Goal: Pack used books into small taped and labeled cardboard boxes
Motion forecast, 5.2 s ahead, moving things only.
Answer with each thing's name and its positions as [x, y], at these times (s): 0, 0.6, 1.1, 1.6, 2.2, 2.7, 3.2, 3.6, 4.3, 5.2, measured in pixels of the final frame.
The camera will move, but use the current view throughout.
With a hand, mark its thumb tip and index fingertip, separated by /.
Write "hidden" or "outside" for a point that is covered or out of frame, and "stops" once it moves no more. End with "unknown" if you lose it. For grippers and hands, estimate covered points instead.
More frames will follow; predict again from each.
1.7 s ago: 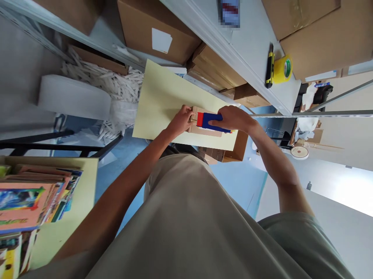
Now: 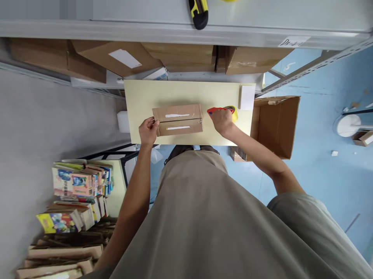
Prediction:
small cardboard box: [178, 120] [176, 120] [173, 116] [166, 114] stops
blue and orange tape dispenser: [223, 112] [207, 110] [205, 124] [202, 134] [199, 149] [198, 152] [198, 158] [222, 144] [217, 131] [214, 136]
left hand: [158, 121]/[155, 119] [161, 120]/[158, 128] [161, 132]/[162, 129] [166, 137]/[168, 135] [182, 154]/[184, 151] [179, 158]/[183, 154] [183, 157]/[184, 157] [180, 138]/[179, 139] [178, 126]/[177, 128] [178, 118]/[177, 120]
right hand: [209, 121]/[212, 120] [204, 110]/[208, 119] [203, 124]/[205, 131] [198, 138]/[203, 136] [196, 156]/[202, 149] [194, 160]/[199, 151] [198, 166]/[203, 155] [221, 150]/[227, 141] [216, 137]/[222, 129] [212, 143]/[215, 137]

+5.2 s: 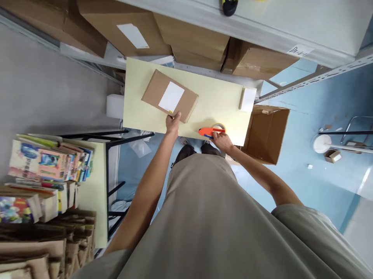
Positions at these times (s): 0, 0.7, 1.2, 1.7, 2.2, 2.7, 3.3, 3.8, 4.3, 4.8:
small cardboard box: [170, 96] [168, 94] [170, 97] [186, 101] [188, 106] [183, 108] [179, 107] [168, 110] [165, 111] [159, 103]
blue and orange tape dispenser: [212, 132] [215, 107] [201, 114] [184, 128] [225, 128] [201, 126] [204, 130] [207, 118] [212, 106] outside
left hand: [180, 107]/[178, 110] [175, 109]/[165, 108] [165, 113]/[155, 96] [206, 109]/[198, 87] [203, 110]/[197, 90] [197, 123]/[200, 113] [197, 122]/[201, 111] [195, 105]/[193, 96] [192, 104]/[192, 94] [176, 20]/[186, 22]
right hand: [210, 138]/[212, 133] [214, 113]/[216, 108] [200, 121]/[201, 114] [183, 134]/[177, 131] [223, 134]/[225, 128] [202, 132]/[199, 128] [205, 137]/[205, 132] [205, 123]/[208, 120] [208, 108]/[216, 111] outside

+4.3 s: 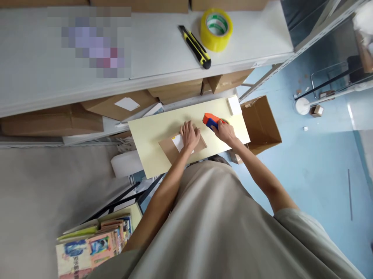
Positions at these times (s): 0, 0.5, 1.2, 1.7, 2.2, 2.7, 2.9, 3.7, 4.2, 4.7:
small cardboard box: [182, 145] [188, 142] [185, 141] [186, 141] [181, 144] [189, 133] [194, 133] [194, 125] [197, 130] [197, 128]
blue and orange tape dispenser: [214, 122] [172, 37] [163, 45] stops
left hand: [198, 129]/[193, 121] [180, 85]/[185, 83] [193, 149]/[184, 143] [193, 148]/[184, 144] [175, 163]/[159, 160] [180, 149]/[175, 148] [183, 139]/[177, 140] [188, 145]/[184, 138] [187, 147]/[184, 140] [191, 144]/[179, 131]
right hand: [213, 125]/[218, 124] [171, 58]/[168, 40] [201, 122]/[195, 115] [207, 150]/[202, 147] [204, 149]/[202, 138] [207, 134]/[207, 137] [207, 127]/[211, 133] [213, 132]/[213, 132] [215, 139]/[212, 133] [229, 122]/[225, 115]

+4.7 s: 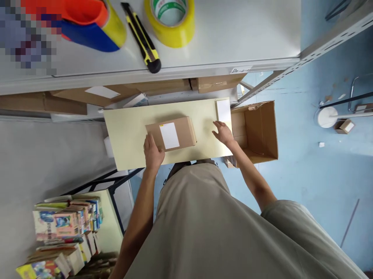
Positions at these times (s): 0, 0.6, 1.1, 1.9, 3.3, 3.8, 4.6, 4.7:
white shipping label: [223, 111] [223, 111] [223, 111] [223, 111] [222, 102] [222, 100] [223, 97] [223, 96]
left hand: [161, 149]/[151, 133] [197, 141]/[196, 128] [206, 140]/[207, 129] [207, 141]/[207, 131] [217, 118]/[218, 110] [219, 116]/[219, 109] [221, 119]/[218, 110] [221, 119]/[219, 109]
right hand: [213, 132]/[211, 122] [215, 118]/[215, 99] [225, 112]/[220, 111] [219, 124]/[215, 110] [223, 84]/[219, 88] [222, 85]/[220, 87] [230, 81]/[227, 85] [233, 80]/[230, 84]

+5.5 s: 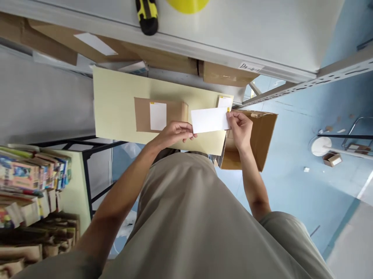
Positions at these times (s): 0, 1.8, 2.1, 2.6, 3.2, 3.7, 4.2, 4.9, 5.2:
white shipping label: [210, 120] [92, 128] [111, 125] [127, 125] [151, 127] [149, 128] [148, 130] [159, 122] [164, 116]
left hand: [194, 136]/[194, 137] [36, 82]/[45, 84] [82, 116]/[89, 119] [100, 126]/[110, 126] [129, 131]/[133, 130] [130, 132]/[133, 133] [139, 137]/[137, 130] [150, 125]/[149, 126] [155, 117]/[154, 119]
right hand: [228, 112]/[226, 117] [78, 138]/[92, 142] [100, 140]/[102, 141] [116, 143]/[122, 143] [150, 129]/[159, 135] [150, 130]/[160, 137] [146, 137]/[155, 141] [159, 118]/[168, 123] [165, 111]/[172, 116]

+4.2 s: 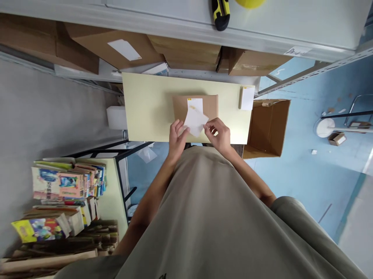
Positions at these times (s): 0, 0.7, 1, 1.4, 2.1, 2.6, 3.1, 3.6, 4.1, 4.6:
white shipping label: [195, 121] [197, 114] [196, 110] [196, 110] [196, 111] [196, 111] [196, 111] stops
left hand: [190, 128]/[182, 122] [190, 118]/[188, 119] [189, 112]/[188, 113] [189, 113]/[189, 115] [188, 113]/[188, 115] [188, 113]/[188, 115] [188, 114]/[188, 115] [190, 113]/[189, 116] [193, 112]/[194, 105] [195, 115]/[191, 99]
right hand: [202, 125]/[204, 130] [200, 110]/[206, 114] [199, 104]/[204, 108] [199, 106]/[203, 109] [199, 105]/[203, 109] [199, 105]/[203, 109] [200, 106]/[204, 110] [200, 106]/[204, 110] [198, 117]/[197, 112] [196, 113]/[195, 100]

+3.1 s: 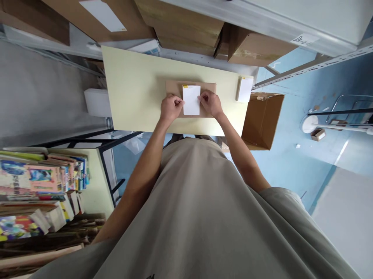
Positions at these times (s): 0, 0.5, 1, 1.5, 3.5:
small cardboard box: [191, 99] [191, 99] [191, 99] [191, 99] [196, 121]
left hand: [182, 102]/[183, 104] [185, 102]/[183, 105] [188, 101]/[189, 93] [190, 104]/[186, 86] [178, 108]/[177, 113]
right hand: [195, 94]/[199, 99] [196, 94]/[199, 100] [194, 107]/[192, 101] [191, 102]/[190, 88] [216, 130]/[215, 130]

